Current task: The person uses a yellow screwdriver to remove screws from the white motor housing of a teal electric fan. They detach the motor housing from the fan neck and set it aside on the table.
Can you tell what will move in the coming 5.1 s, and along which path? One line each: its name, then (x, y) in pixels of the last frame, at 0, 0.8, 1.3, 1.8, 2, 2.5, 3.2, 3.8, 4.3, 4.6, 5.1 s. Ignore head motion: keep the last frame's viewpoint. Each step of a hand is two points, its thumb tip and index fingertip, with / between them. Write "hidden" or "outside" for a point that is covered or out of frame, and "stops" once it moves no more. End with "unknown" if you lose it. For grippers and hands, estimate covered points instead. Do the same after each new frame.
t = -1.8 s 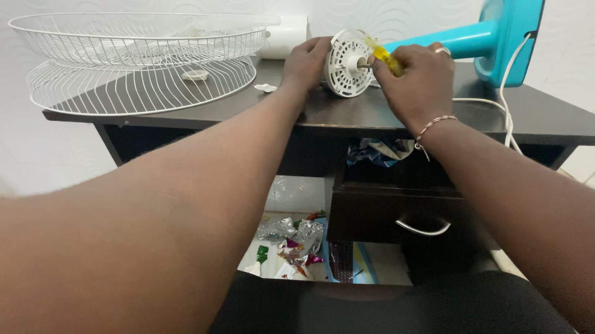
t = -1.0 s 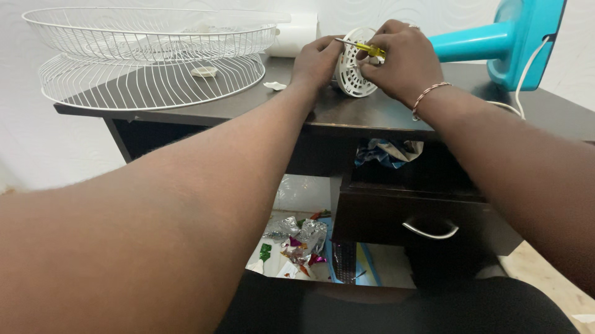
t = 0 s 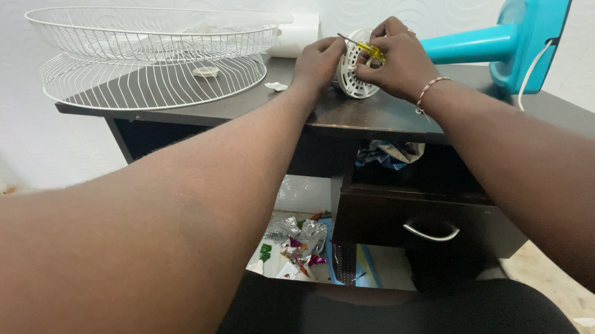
yellow screwdriver: (367, 49) (370, 42) (368, 45) (366, 47) (366, 47) (364, 46) (363, 44) (366, 43) (403, 34) (398, 68) (389, 74)
left hand: (341, 42)/(345, 43) (356, 63)/(347, 42) (354, 72)/(344, 39) (357, 73)/(343, 39) (355, 72)/(345, 41) (356, 63)/(347, 42) (350, 60)/(347, 41) stops
right hand: (360, 69)/(369, 57) (363, 69)/(369, 58) (362, 68)/(371, 52) (359, 71)/(366, 61) (359, 70)/(369, 57) (357, 71)/(366, 54) (356, 70)/(365, 59) (362, 72)/(365, 61) (403, 48)/(407, 34) (393, 71)/(399, 60) (388, 79)/(393, 69)

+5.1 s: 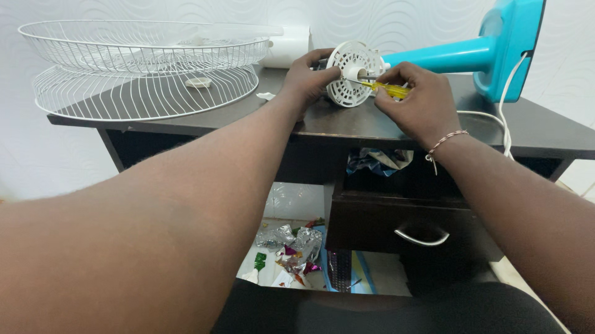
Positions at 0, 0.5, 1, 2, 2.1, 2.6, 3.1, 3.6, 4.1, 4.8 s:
yellow screwdriver: (379, 87) (377, 87) (378, 87) (385, 78) (389, 73) (390, 75) (389, 75) (378, 87) stops
left hand: (339, 73)/(338, 52) (340, 72)/(340, 52) (341, 74)/(339, 53) (348, 78)/(328, 45) (348, 78)/(320, 48) (347, 86)/(338, 85) (343, 82)/(339, 81) (346, 80)/(330, 47) (341, 84)/(333, 46) (342, 84)/(334, 47)
right hand: (378, 92)/(383, 82) (374, 89)/(379, 81) (374, 89)/(381, 83) (390, 76)/(399, 71) (397, 71)/(406, 69) (401, 73)/(408, 74) (399, 73)/(405, 75) (377, 91)/(385, 81) (377, 89)/(386, 83) (373, 93)/(384, 85)

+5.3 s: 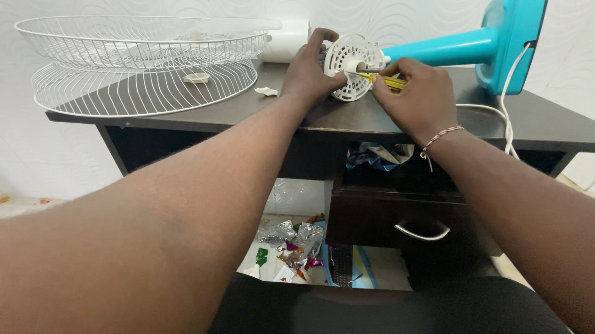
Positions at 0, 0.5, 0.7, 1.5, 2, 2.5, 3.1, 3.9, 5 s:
yellow screwdriver: (377, 79) (387, 59) (387, 62) (387, 63) (386, 62) (359, 66) (346, 68) (345, 68) (349, 62)
left hand: (344, 78)/(334, 40) (345, 79)/(342, 44) (344, 74)/(341, 68) (340, 75)/(339, 71) (345, 76)/(318, 52) (342, 67)/(323, 56) (335, 63)/(325, 56) (335, 64)/(325, 61) (335, 65)/(327, 63)
right hand: (376, 80)/(387, 76) (389, 64)/(397, 45) (387, 65)/(398, 46) (388, 69)/(402, 51) (388, 68)/(401, 52) (355, 75)/(362, 62) (345, 77)/(349, 72) (342, 78)/(349, 63) (344, 73)/(352, 66)

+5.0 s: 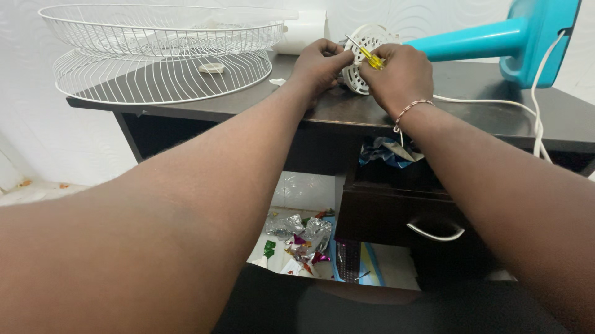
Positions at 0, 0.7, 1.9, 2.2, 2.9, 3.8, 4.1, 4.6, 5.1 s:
yellow screwdriver: (368, 55) (365, 57) (364, 63) (367, 59) (401, 50) (397, 75) stops
right hand: (362, 66)/(370, 59) (363, 65)/(371, 55) (362, 71)/(370, 61) (365, 66)/(371, 63) (395, 64)/(420, 50) (394, 82)/(410, 77) (394, 77)/(409, 76) (399, 80)/(415, 75) (397, 64)/(410, 78)

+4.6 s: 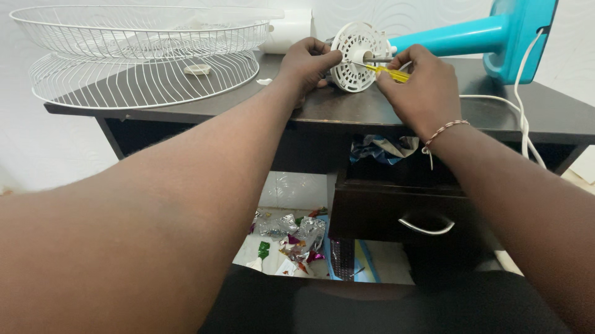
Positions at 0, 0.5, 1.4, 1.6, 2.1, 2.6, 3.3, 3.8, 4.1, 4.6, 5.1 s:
right hand: (383, 76)/(398, 71) (380, 61)/(394, 74) (377, 66)/(391, 75) (379, 66)/(391, 76) (381, 65)/(392, 76) (382, 71)/(395, 70) (381, 70)/(393, 72) (380, 65)/(393, 69) (383, 62)/(392, 80) (382, 67)/(393, 79) (381, 68)/(396, 72)

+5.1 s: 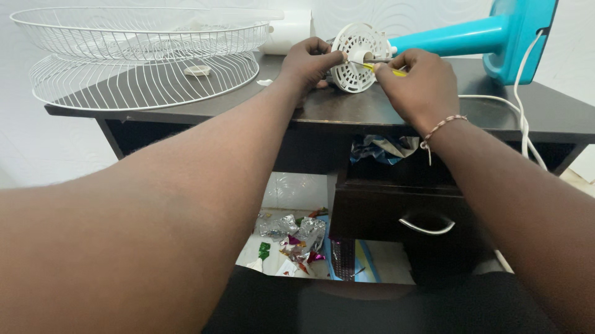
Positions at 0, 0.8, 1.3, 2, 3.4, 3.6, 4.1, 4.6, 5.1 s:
yellow screwdriver: (377, 69) (370, 94) stops
left hand: (344, 58)/(334, 57) (345, 46)/(334, 58) (343, 47)/(332, 59) (331, 37)/(324, 41) (305, 24)/(306, 33) (304, 23)/(311, 32) (299, 43)/(309, 37) (340, 77)/(327, 36) (348, 82)/(327, 27)
right hand: (380, 68)/(394, 73) (374, 56)/(375, 46) (355, 68)/(355, 67) (356, 53)/(364, 54) (340, 98)/(382, 18) (338, 93)/(373, 18) (334, 91)/(372, 11) (338, 91)/(377, 12) (339, 93)/(377, 14)

